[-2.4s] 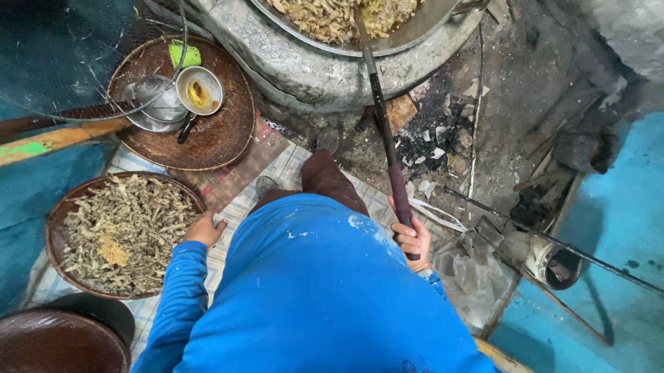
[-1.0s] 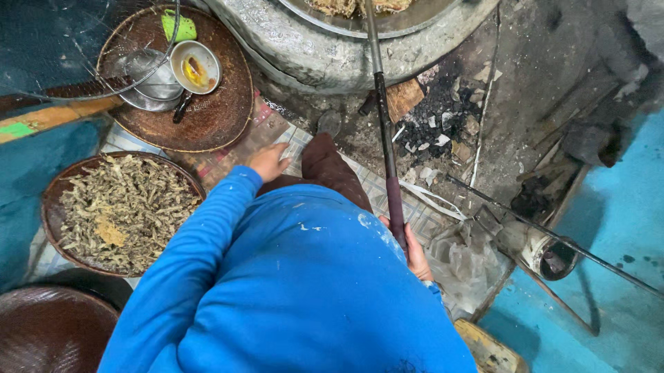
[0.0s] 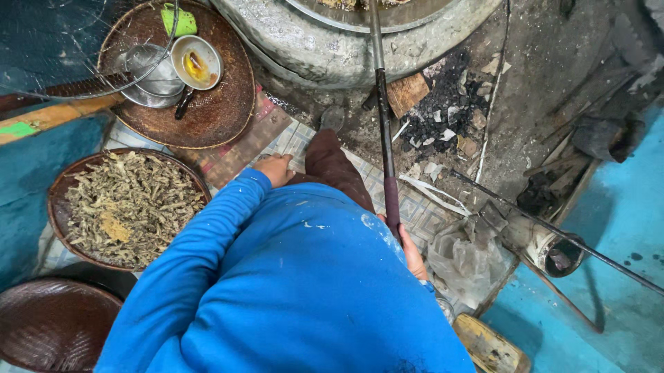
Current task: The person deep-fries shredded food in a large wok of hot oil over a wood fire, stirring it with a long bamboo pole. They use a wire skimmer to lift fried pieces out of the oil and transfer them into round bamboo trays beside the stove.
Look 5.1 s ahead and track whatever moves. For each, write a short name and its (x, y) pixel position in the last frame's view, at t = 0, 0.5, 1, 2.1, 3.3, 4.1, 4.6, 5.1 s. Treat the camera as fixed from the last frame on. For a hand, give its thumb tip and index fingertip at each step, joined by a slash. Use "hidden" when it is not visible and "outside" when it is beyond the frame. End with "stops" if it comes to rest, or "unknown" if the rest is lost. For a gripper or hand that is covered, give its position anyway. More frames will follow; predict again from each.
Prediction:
long metal spatula with purple grip: (383, 109) (390, 119) (419, 120) outside (372, 8) outside (442, 44) (422, 110)
left hand: (298, 172)/(294, 152) (321, 172)/(328, 151) (406, 179)/(439, 151) (255, 170)/(241, 149) (300, 144)/(294, 119) (321, 112)/(306, 89) (316, 140)/(318, 115) (428, 171)/(463, 149)
right hand: (401, 224)/(380, 219) (401, 269)/(417, 244) (489, 278)/(500, 227) (349, 82)/(359, 21) (383, 140)/(389, 107) (493, 75)/(502, 39) (437, 195)/(459, 154) (498, 265)/(513, 223)

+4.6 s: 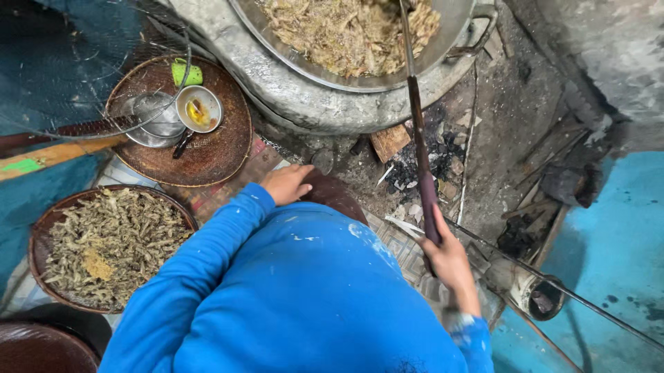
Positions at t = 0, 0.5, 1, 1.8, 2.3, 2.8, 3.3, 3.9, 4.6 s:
long metal spatula with purple grip: (417, 114) (405, 166) (363, 42) (353, 80) (404, 117) (393, 119) (366, 143) (354, 144) (330, 179)
left hand: (309, 188)/(311, 166) (410, 219)/(438, 201) (343, 173)/(352, 148) (316, 172)/(318, 148) (397, 200)/(395, 183) (393, 203)/(401, 202) (386, 198)/(394, 209) (377, 197)/(385, 207) (377, 203)/(390, 212)
right hand: (418, 240)/(436, 204) (474, 306)/(485, 267) (382, 147)/(398, 117) (406, 215)/(410, 183) (429, 316)/(443, 274) (406, 312)/(426, 271) (404, 312)/(422, 269) (398, 313)/(416, 270) (456, 319)/(417, 283)

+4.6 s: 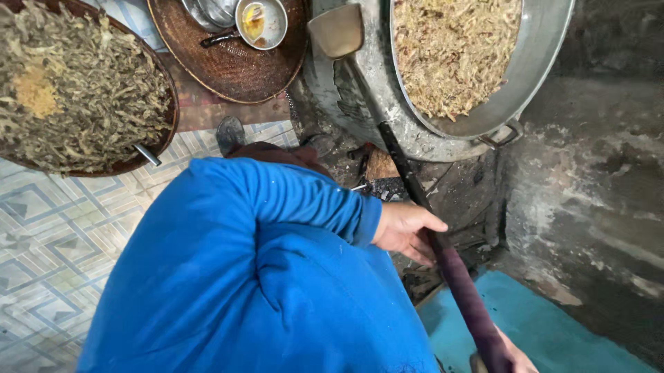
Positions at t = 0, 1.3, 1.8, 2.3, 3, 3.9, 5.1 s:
long metal spatula with purple grip: (413, 186) hidden outside stops
wire skimmer with bamboo handle: outside outside outside outside (395, 84) (468, 157) (411, 82)
right hand: (514, 347)/(472, 307) (361, 180)/(373, 169) (355, 226)/(363, 223) (342, 244)/(342, 245) (508, 152)/(497, 96) (474, 143)/(476, 148) (418, 72)/(419, 80)

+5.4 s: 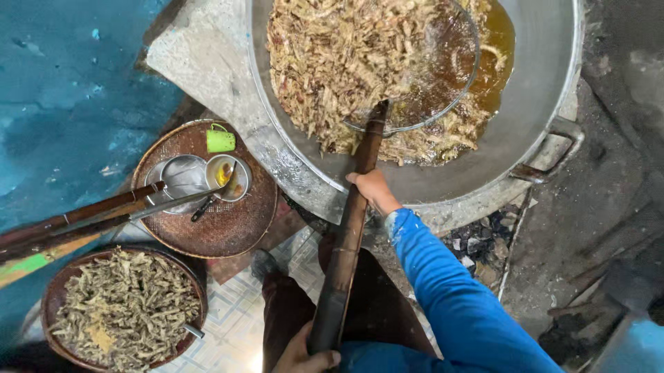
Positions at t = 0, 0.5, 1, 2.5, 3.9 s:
wire skimmer with bamboo handle: (370, 145) (361, 131) (348, 127) (340, 109) (378, 150)
left hand: (339, 347)/(338, 313) (349, 326)/(336, 296) (341, 323)/(323, 301) (341, 305)/(314, 277) (313, 341)/(291, 301)
right hand: (349, 170)/(354, 170) (341, 153)/(348, 161) (329, 158)/(339, 163) (324, 138)/(326, 143) (358, 177)/(369, 178)

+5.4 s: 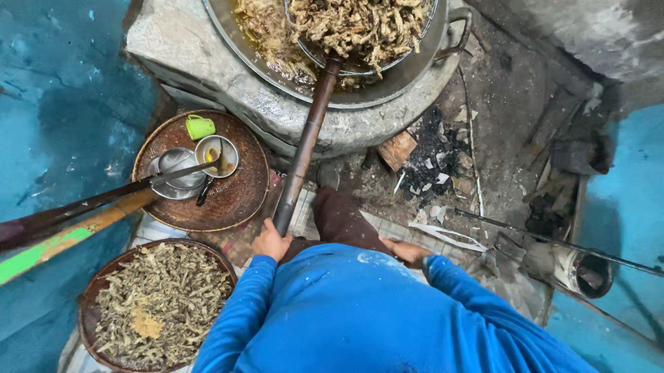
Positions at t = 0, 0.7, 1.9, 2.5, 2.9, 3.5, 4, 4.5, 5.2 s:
wire skimmer with bamboo handle: (325, 88) (332, 94) (341, 101) (332, 110) (330, 103) (324, 84) (322, 85) (321, 88) (318, 98)
left hand: (293, 229)/(269, 214) (308, 234)/(285, 225) (330, 237)/(305, 229) (320, 241)/(294, 230) (312, 239)/(286, 226) (307, 233)/(286, 219) (316, 232)/(294, 219) stops
right hand: (376, 236)/(371, 246) (411, 281)/(409, 275) (417, 258)/(421, 244) (402, 263)/(405, 248) (380, 197)/(381, 184) (362, 63)/(364, 53) (347, 34)/(356, 48) (299, 160)/(321, 154) (298, 163)/(320, 158)

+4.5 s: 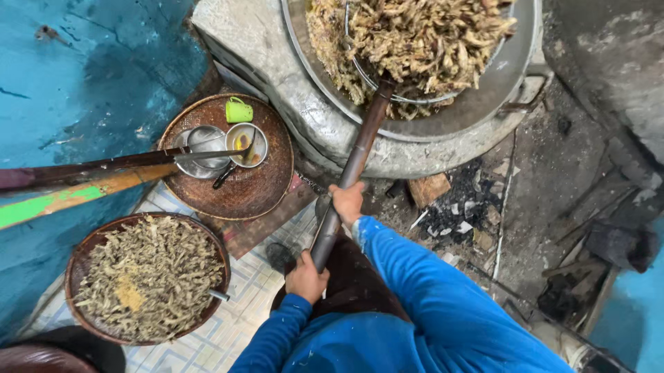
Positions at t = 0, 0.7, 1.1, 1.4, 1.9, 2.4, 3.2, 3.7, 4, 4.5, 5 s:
wire skimmer with bamboo handle: (376, 114) (370, 124) (367, 133) (365, 134) (364, 142) (365, 146) (364, 134) (367, 125) (363, 133) (357, 133) (341, 155)
left hand: (328, 263)/(309, 246) (331, 266)/(310, 246) (315, 281)/(293, 260) (313, 285)/(293, 262) (307, 293)/(287, 266) (303, 303)/(284, 275) (323, 270)/(303, 243) (319, 274)/(298, 245) (317, 296)/(297, 267) (317, 287)/(297, 261) (295, 264)/(287, 250)
right hand: (330, 181)/(354, 181) (328, 185)/(353, 185) (320, 193)/(345, 193) (317, 198)/(342, 197) (316, 202)/(340, 202) (315, 210)/(339, 211) (324, 187)/(349, 186) (321, 195)/(342, 196) (321, 209)/(343, 208) (328, 173)/(325, 170) (321, 139)/(322, 153)

